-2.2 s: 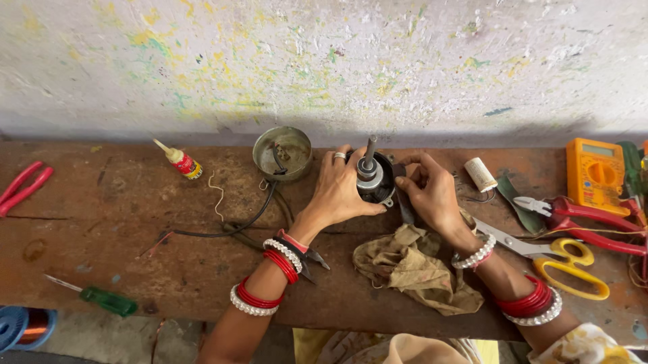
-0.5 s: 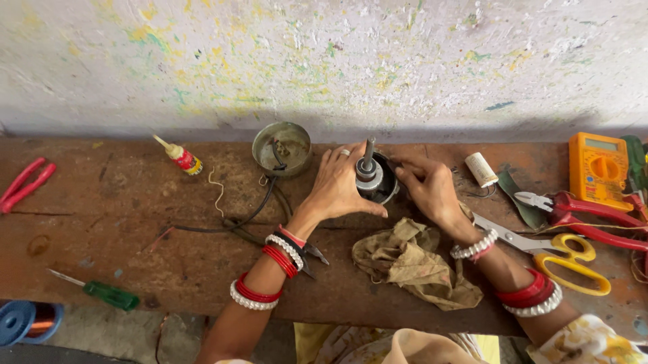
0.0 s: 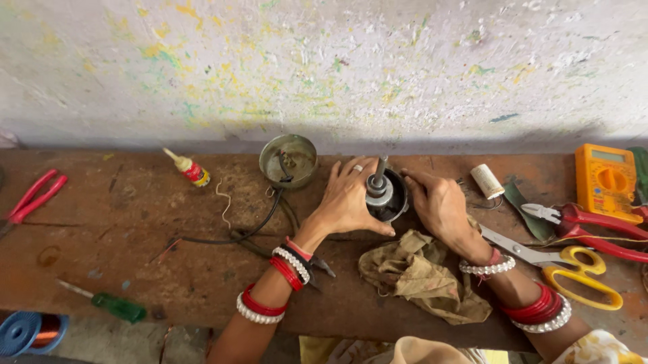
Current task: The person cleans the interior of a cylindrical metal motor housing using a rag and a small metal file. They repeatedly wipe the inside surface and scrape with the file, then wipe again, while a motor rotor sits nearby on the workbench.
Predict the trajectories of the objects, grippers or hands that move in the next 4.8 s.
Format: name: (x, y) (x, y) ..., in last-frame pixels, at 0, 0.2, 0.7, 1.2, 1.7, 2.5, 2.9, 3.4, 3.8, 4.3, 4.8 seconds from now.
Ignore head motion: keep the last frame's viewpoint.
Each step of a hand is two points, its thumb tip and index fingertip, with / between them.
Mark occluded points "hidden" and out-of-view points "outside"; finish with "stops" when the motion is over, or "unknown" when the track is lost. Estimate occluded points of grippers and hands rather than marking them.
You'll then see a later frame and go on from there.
flat dark file strip: (405, 180) hidden hidden hidden (420, 184) (391, 201) (409, 187) (408, 196) (413, 194) (412, 203) (409, 180)
left hand: (390, 233)/(377, 157) (390, 236)/(376, 159) (390, 235)/(378, 161) (390, 236)/(380, 163) (368, 233)/(374, 160) (375, 222)/(362, 154) (378, 224)/(363, 155) (385, 219)/(362, 156) (374, 231)/(367, 161) stops
right hand: (407, 175)/(405, 166) (409, 178)/(404, 170) (406, 175)/(403, 169) (406, 161)/(405, 155) (421, 176)/(423, 147) (394, 201)/(385, 186) (411, 188)/(414, 160) (406, 187)/(410, 176) (409, 182)/(406, 173) (404, 186)/(406, 189) (412, 182)/(411, 178)

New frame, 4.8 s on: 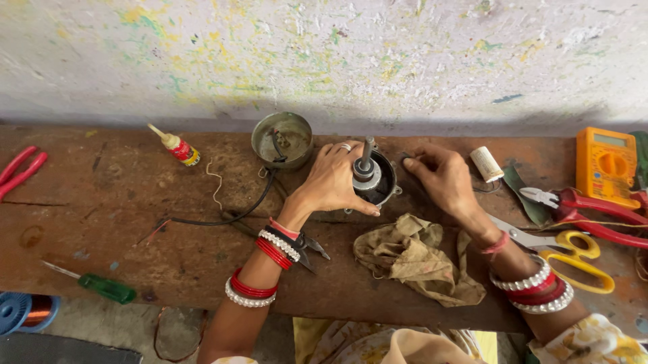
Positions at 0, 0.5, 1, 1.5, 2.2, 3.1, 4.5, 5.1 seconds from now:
flat dark file strip: (409, 162) hidden hidden hidden hidden (384, 163) hidden (420, 153)
right hand: (412, 164)/(412, 160) (397, 173)/(391, 173) (397, 174)/(389, 167) (397, 182)/(387, 173) (396, 178)/(386, 170) (394, 164)/(384, 155) (405, 154)/(400, 151) (427, 166)/(417, 124)

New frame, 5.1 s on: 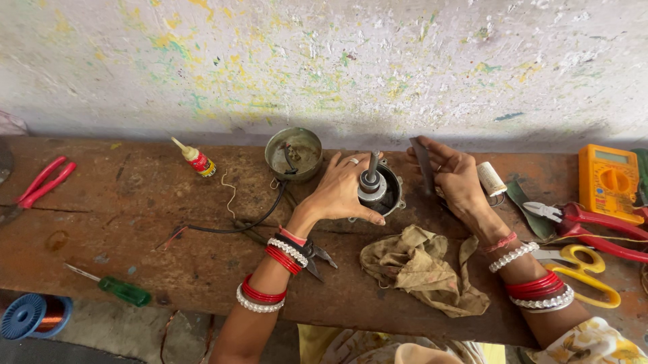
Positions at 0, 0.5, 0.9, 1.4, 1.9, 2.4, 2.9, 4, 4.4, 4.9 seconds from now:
flat dark file strip: (424, 167) (417, 155) (412, 172) (399, 174) (395, 177) (393, 177) hidden hidden hidden hidden
left hand: (381, 226)/(377, 151) (381, 226)/(377, 153) (382, 226)/(377, 152) (379, 231)/(381, 154) (379, 231)/(386, 158) (378, 231)/(384, 161) (380, 232)/(385, 163) (381, 228)/(382, 162) stops
right hand: (431, 179)/(421, 139) (418, 163)/(417, 170) (419, 175)/(412, 160) (408, 176)/(401, 163) (404, 178)/(401, 169) (403, 185)/(401, 175) (399, 182)/(397, 172) (399, 176)/(398, 167) (393, 172)/(393, 164) (401, 177)/(399, 170)

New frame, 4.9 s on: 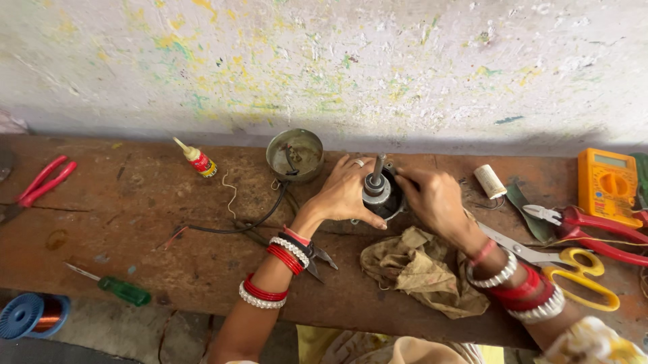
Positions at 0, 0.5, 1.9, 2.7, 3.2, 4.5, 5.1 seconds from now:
flat dark file strip: hidden hidden (409, 170) (399, 190) (428, 175) (450, 189) (450, 189)
dirty beige rag: (419, 270) (419, 270) (419, 270) (419, 270) (419, 270) (408, 212) (407, 210)
left hand: (383, 231)/(382, 161) (383, 230)/(381, 163) (381, 221)/(363, 142) (382, 234)/(389, 159) (388, 229)/(381, 151) (384, 227)/(376, 159) (381, 222)/(374, 158)
right hand: (402, 178)/(400, 171) (404, 187)/(404, 176) (413, 173)/(413, 169) (404, 192)/(397, 183) (436, 176)/(432, 159) (406, 180)/(403, 167) (402, 174)/(404, 164)

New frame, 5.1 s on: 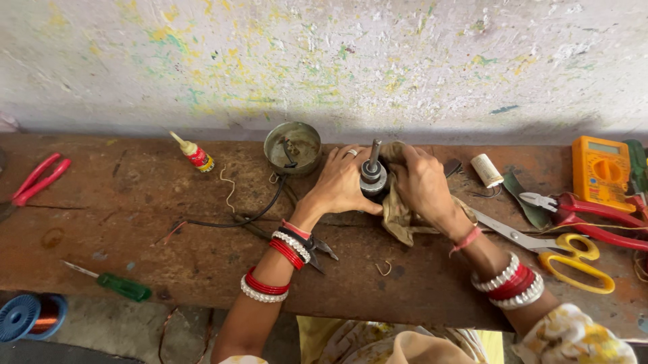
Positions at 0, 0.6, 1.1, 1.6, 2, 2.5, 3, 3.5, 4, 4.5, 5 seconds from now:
dirty beige rag: (404, 200) (425, 213) (404, 217) (430, 230) (431, 238) (428, 244) (429, 245) (428, 245) (426, 246) (436, 237) (436, 237)
left hand: (379, 212)/(371, 148) (377, 221)/(369, 145) (372, 221)/(370, 150) (373, 212)/(356, 138) (381, 227)/(374, 214) (391, 228)/(382, 214) (395, 228)/(384, 211) (392, 208)/(379, 190) (316, 164)/(284, 111) (371, 219)/(366, 131) (385, 212)/(374, 136)
right hand: (399, 163)/(401, 154) (424, 175)/(433, 165) (396, 178)/(399, 179) (427, 190)/(425, 197) (421, 195)/(432, 206) (415, 201)/(424, 206) (415, 203)/(423, 209) (412, 203)/(421, 208) (399, 203)/(407, 193) (389, 222)/(412, 149) (401, 217)/(417, 162)

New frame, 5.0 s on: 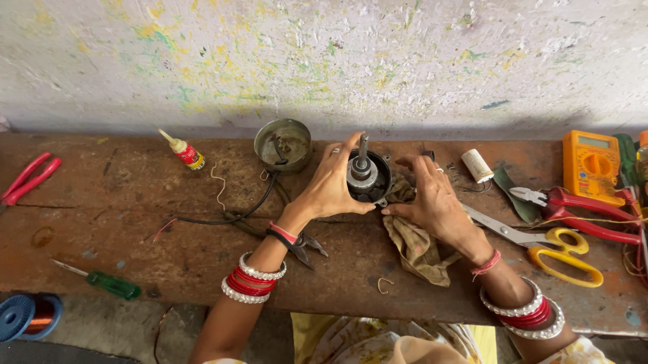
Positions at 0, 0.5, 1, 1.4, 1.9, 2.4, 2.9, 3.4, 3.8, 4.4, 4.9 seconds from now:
metal motor housing with rotor shaft: (364, 177) (384, 174) (384, 168) (386, 161) (391, 164) (432, 138) (445, 139) (465, 133) (542, 154) (521, 179) (531, 187)
round metal cover with black cable: (282, 146) (282, 146) (282, 146) (282, 146) (282, 146) (282, 146) (282, 146) (279, 144) (304, 158) (311, 167) (312, 169)
left hand: (371, 209)/(359, 132) (370, 190)/(371, 144) (349, 155)/(376, 155) (368, 165)/(374, 150) (374, 179)/(371, 160) (375, 176)/(372, 162) (330, 156)/(311, 121) (318, 172)/(287, 121) (328, 154)/(320, 127) (295, 138)/(294, 128) (289, 146)/(288, 144)
right hand: (387, 214)/(402, 158) (374, 220)/(413, 139) (378, 218)/(424, 134) (365, 207)/(417, 128) (378, 198)/(414, 139) (424, 159)/(460, 114) (439, 155)/(479, 108) (460, 149)/(501, 105) (513, 166)/(587, 134) (493, 196)/(553, 163) (425, 190)/(447, 149)

